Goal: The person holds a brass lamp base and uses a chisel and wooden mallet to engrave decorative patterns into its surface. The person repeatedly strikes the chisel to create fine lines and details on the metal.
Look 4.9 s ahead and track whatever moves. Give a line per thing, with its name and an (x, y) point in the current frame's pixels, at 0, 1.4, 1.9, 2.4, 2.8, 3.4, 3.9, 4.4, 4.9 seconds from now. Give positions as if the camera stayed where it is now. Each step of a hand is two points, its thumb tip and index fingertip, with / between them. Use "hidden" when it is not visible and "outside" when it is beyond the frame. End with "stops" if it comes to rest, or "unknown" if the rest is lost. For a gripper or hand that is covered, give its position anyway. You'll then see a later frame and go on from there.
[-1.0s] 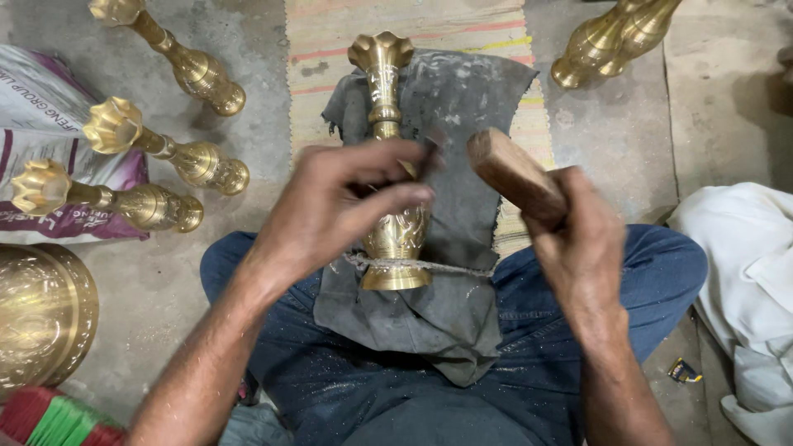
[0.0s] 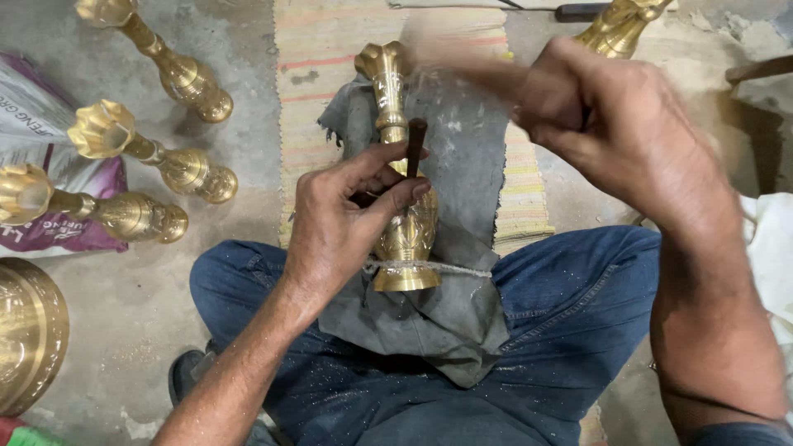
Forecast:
wooden mallet: (508, 84) (505, 142) (506, 162) (533, 186) (586, 232) (603, 223) (507, 168) (370, 113) (341, 149)
dark metal chisel: (414, 151) (428, 177) (429, 186) (450, 198) (447, 203) (453, 227) (424, 197) (347, 198) (350, 210)
left hand: (419, 188)/(413, 150) (422, 208)/(422, 170) (421, 218)/(432, 177) (433, 224)/(448, 184) (426, 238)/(454, 206) (426, 241)/(460, 219) (423, 217)/(430, 181) (374, 210)/(354, 202) (371, 216)/(352, 210)
right hand: (529, 125)/(570, 100) (539, 165)/(552, 127) (540, 174)/(564, 148) (540, 198)/(566, 178) (545, 201)/(557, 205) (546, 195)/(566, 196) (546, 175)/(566, 155) (455, 89)/(450, 61) (420, 92)/(415, 71)

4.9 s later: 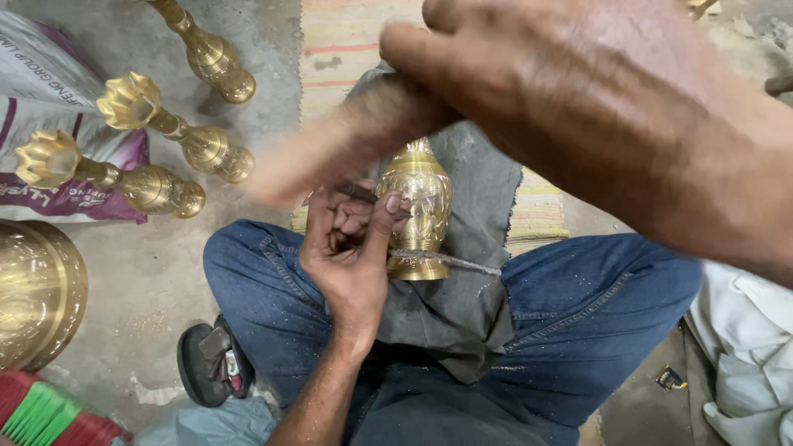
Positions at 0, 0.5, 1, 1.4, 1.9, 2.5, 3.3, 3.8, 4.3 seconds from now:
wooden mallet: (365, 130) (405, 72) (458, 156) (486, 91) (495, 92) (481, 122) (532, 93) (479, 130) (498, 111)
dark metal chisel: (368, 196) (395, 161) (406, 162) (417, 165) (415, 167) (420, 171) (425, 169) (427, 174) (432, 170)
left hand: (388, 203)/(369, 196) (410, 193)/(403, 154) (421, 189)/(404, 153) (426, 199)/(410, 164) (424, 200)/(410, 166) (428, 201)/(415, 164) (426, 204)/(420, 164) (427, 203)/(421, 165) (432, 204)/(427, 165)
right hand: (449, 76)/(446, 53) (505, 73)/(508, 52) (499, 177)/(500, 147) (541, 119)/(567, 88) (533, 124)/(561, 74) (536, 131)/(552, 96) (524, 144)/(550, 110) (533, 142)/(556, 112) (542, 143)/(563, 97)

